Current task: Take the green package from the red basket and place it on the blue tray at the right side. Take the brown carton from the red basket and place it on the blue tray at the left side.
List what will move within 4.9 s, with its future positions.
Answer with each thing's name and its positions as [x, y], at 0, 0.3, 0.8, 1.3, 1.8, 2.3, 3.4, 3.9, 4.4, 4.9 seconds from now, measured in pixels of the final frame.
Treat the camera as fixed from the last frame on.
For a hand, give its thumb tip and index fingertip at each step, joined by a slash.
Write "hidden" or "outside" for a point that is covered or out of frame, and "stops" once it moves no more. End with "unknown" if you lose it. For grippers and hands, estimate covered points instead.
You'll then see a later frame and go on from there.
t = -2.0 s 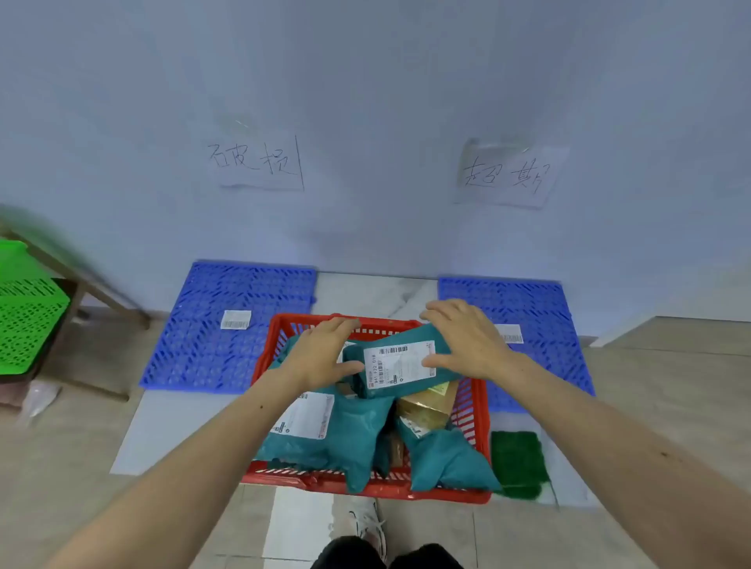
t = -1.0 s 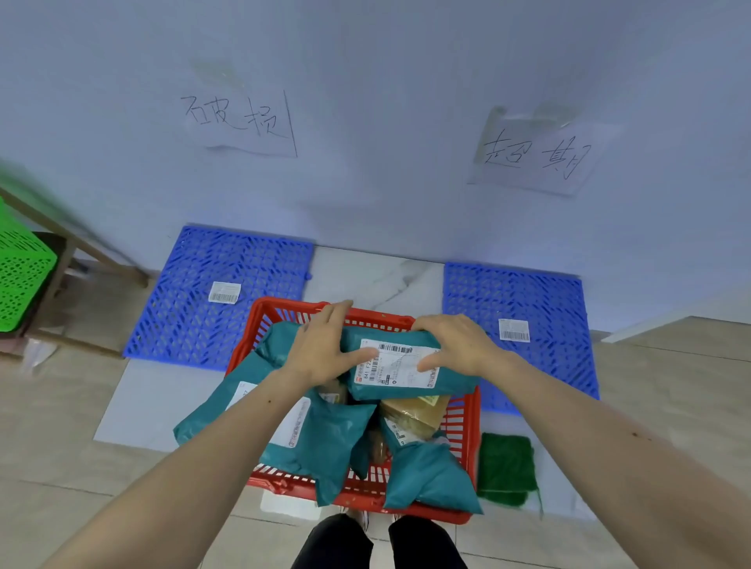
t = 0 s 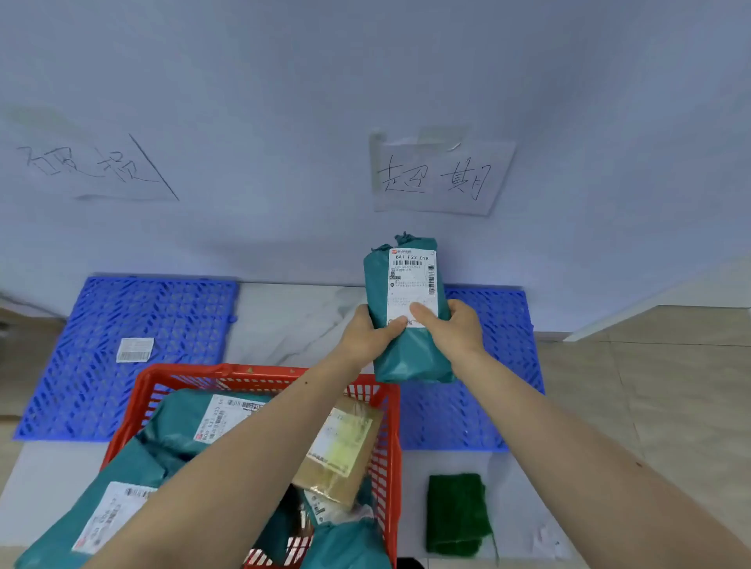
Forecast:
small green package: [408, 309] [410, 319] [412, 323] [409, 324] [408, 321] [411, 311] stops
brown carton with yellow label: [338, 448] [338, 448] [338, 448] [338, 448] [338, 448] [338, 448] [350, 433] [341, 434] [336, 391] [317, 382]
left hand: [405, 318]/[387, 311] [407, 318]/[384, 307] [406, 327]/[391, 317] [400, 322]/[396, 322] [387, 311]/[377, 314] [317, 334]/[317, 337] [310, 445]/[308, 447] [314, 444]/[307, 440] [310, 433]/[294, 403] [298, 433]/[271, 397]
right hand: [412, 305]/[425, 309] [420, 308]/[426, 312] [417, 318]/[424, 317] [401, 318]/[419, 317] [408, 312]/[431, 311] [352, 331]/[365, 327] [346, 462]/[357, 459] [350, 451]/[358, 443] [345, 428]/[353, 409] [333, 415]/[338, 391]

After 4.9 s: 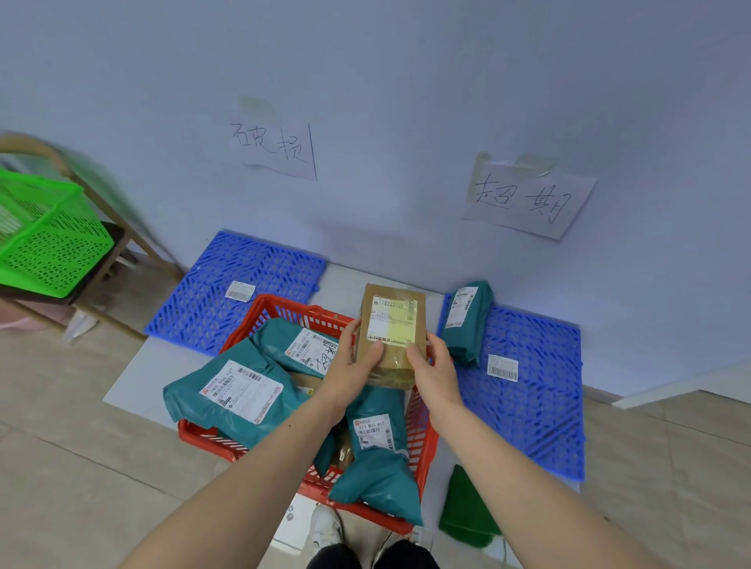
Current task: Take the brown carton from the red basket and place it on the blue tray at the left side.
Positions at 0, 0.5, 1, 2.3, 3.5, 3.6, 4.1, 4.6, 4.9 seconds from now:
brown carton with yellow label: [391, 332] [323, 313] [195, 314] [193, 254] [224, 240] [220, 239] stops
left hand: [384, 343]/[366, 319] [303, 328]/[285, 302] [142, 329]/[142, 304] [159, 248]/[167, 239] [198, 237]/[194, 235] [193, 233]/[190, 234] [156, 225]/[157, 231] [138, 254]/[140, 263] [137, 301]/[134, 310]
right hand: [408, 343]/[416, 327] [330, 326]/[343, 304] [174, 330]/[203, 308] [177, 259]/[196, 258] [208, 241]/[235, 247] [204, 240]/[230, 248] [178, 236]/[194, 244] [150, 265]/[155, 271] [149, 304]/[156, 307]

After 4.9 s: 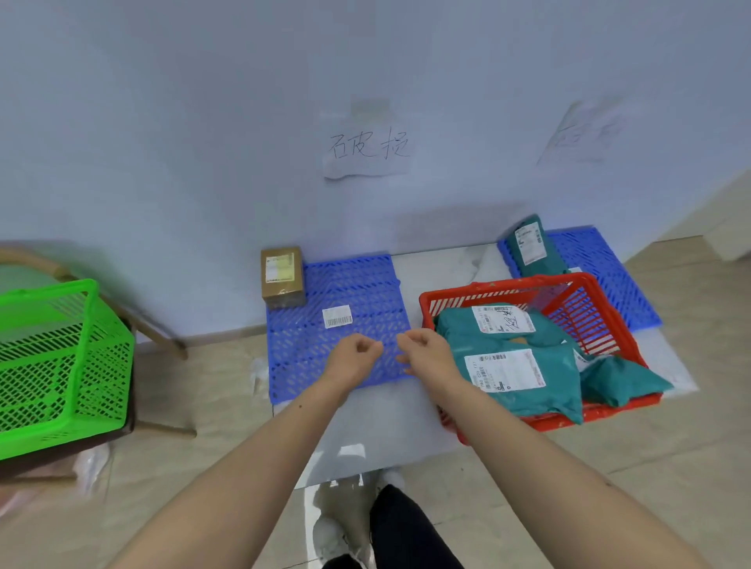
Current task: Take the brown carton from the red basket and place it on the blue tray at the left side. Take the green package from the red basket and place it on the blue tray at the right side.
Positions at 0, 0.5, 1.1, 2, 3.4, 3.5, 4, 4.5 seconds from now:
wide green package: [514, 378] [514, 378] [504, 379] [520, 342] [623, 329] [645, 327] [653, 280] [602, 261]
left hand: [379, 342]/[377, 353] [458, 362]/[447, 367] [488, 377]/[450, 373] [521, 330]/[465, 329] [640, 314]/[608, 309] [663, 313]/[632, 309] [669, 263]/[630, 266] [609, 246]/[569, 246]
right hand: [399, 337]/[400, 339] [481, 350]/[487, 343] [516, 357]/[511, 342] [544, 314]/[565, 323] [656, 311]/[660, 318] [678, 309]/[679, 316] [682, 267]/[690, 272] [622, 248]/[629, 253]

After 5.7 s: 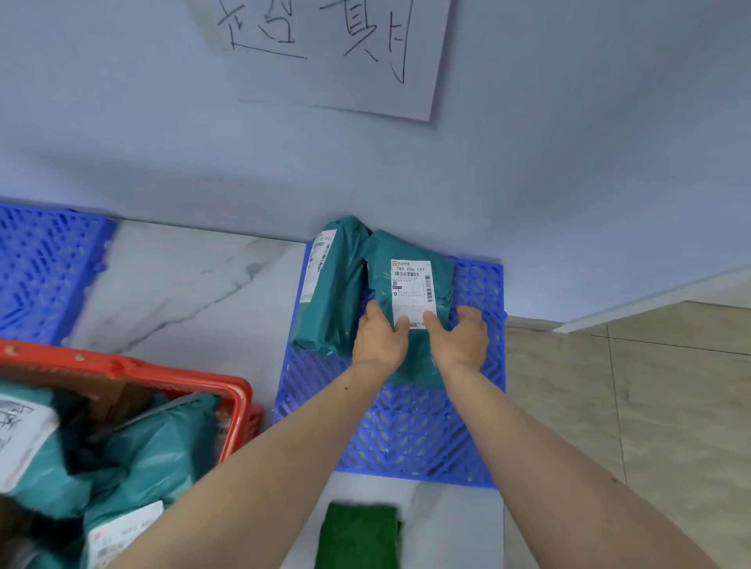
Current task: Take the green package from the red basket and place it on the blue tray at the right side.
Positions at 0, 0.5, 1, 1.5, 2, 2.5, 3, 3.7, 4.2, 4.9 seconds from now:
long green package with handwritten label: [29, 446] [29, 446] [29, 446] [29, 446] [0, 418] outside outside outside outside [172, 454]
left hand: [403, 315]/[374, 301] [325, 372]/[316, 358] [52, 465]/[58, 440] outside outside outside outside outside outside [85, 498]/[99, 433]
right hand: [428, 310]/[458, 309] [375, 351]/[379, 347] [128, 436]/[135, 429] outside/[64, 421] [12, 427]/[29, 420] outside outside outside outside [172, 498]/[219, 470]

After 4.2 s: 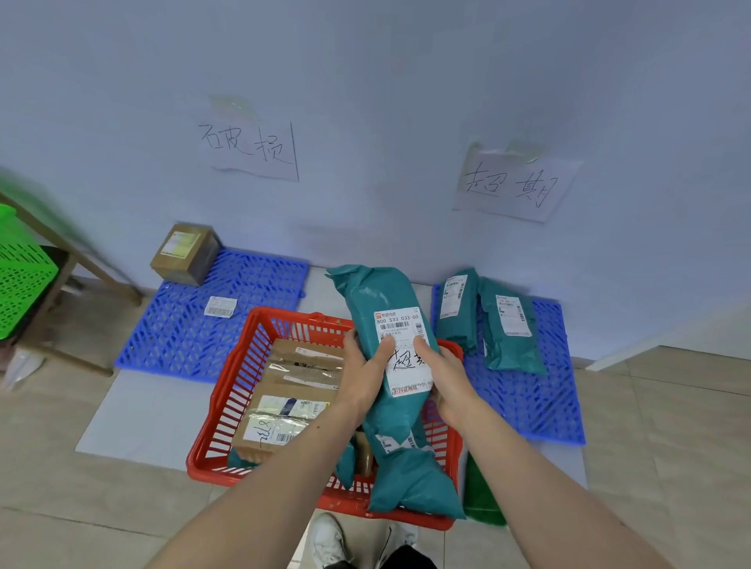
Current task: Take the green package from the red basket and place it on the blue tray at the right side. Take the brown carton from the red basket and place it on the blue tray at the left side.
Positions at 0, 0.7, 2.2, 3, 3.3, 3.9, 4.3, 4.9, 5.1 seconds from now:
long green package with handwritten label: [391, 343] [478, 347] [544, 331] [546, 325] stops
brown carton marked 8732: [284, 420] [284, 420] [284, 420] [284, 420] [284, 420] [284, 420] [299, 421] [308, 412] [331, 407]
left hand: [391, 337]/[368, 326] [486, 340]/[466, 330] [551, 325]/[509, 308] [553, 325]/[528, 322] [520, 345]/[502, 344] [348, 380]/[333, 380] [275, 397]/[253, 395] [281, 380]/[257, 404] [299, 376]/[283, 390]
right hand: [410, 339]/[409, 341] [499, 351]/[496, 355] [554, 335]/[551, 336] [575, 329]/[571, 329] [549, 344]/[543, 341] [382, 373]/[380, 374] [327, 389]/[332, 406] [328, 387]/[333, 381] [343, 382]/[351, 362]

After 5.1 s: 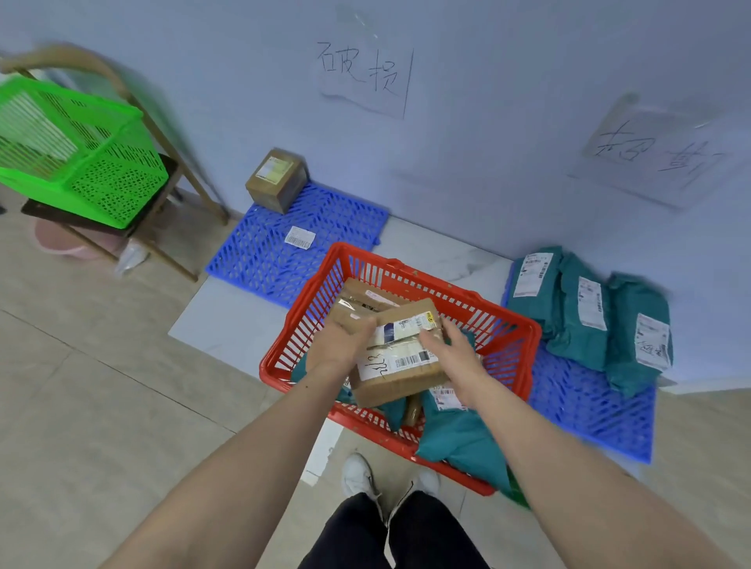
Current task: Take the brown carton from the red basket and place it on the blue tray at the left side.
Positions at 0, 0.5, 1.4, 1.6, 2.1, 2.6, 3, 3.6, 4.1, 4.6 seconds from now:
brown carton marked 8732: [397, 352] [441, 356] [441, 328] [432, 323] [314, 288] [243, 239] [268, 202] [306, 194] [308, 190] [290, 170]
left hand: [376, 314]/[355, 324] [428, 321]/[423, 339] [423, 301]/[415, 311] [410, 299]/[404, 308] [298, 274]/[292, 281] [227, 223]/[227, 233] [258, 192]/[255, 199] [298, 190]/[286, 165] [300, 190]/[288, 166] [288, 180]/[287, 174]
right hand: [416, 330]/[425, 314] [459, 323]/[469, 305] [453, 319]/[461, 310] [441, 314]/[452, 305] [320, 278]/[340, 273] [248, 237]/[270, 244] [278, 202]/[292, 210] [314, 197]/[324, 204] [322, 193]/[329, 202] [314, 193]/[318, 200]

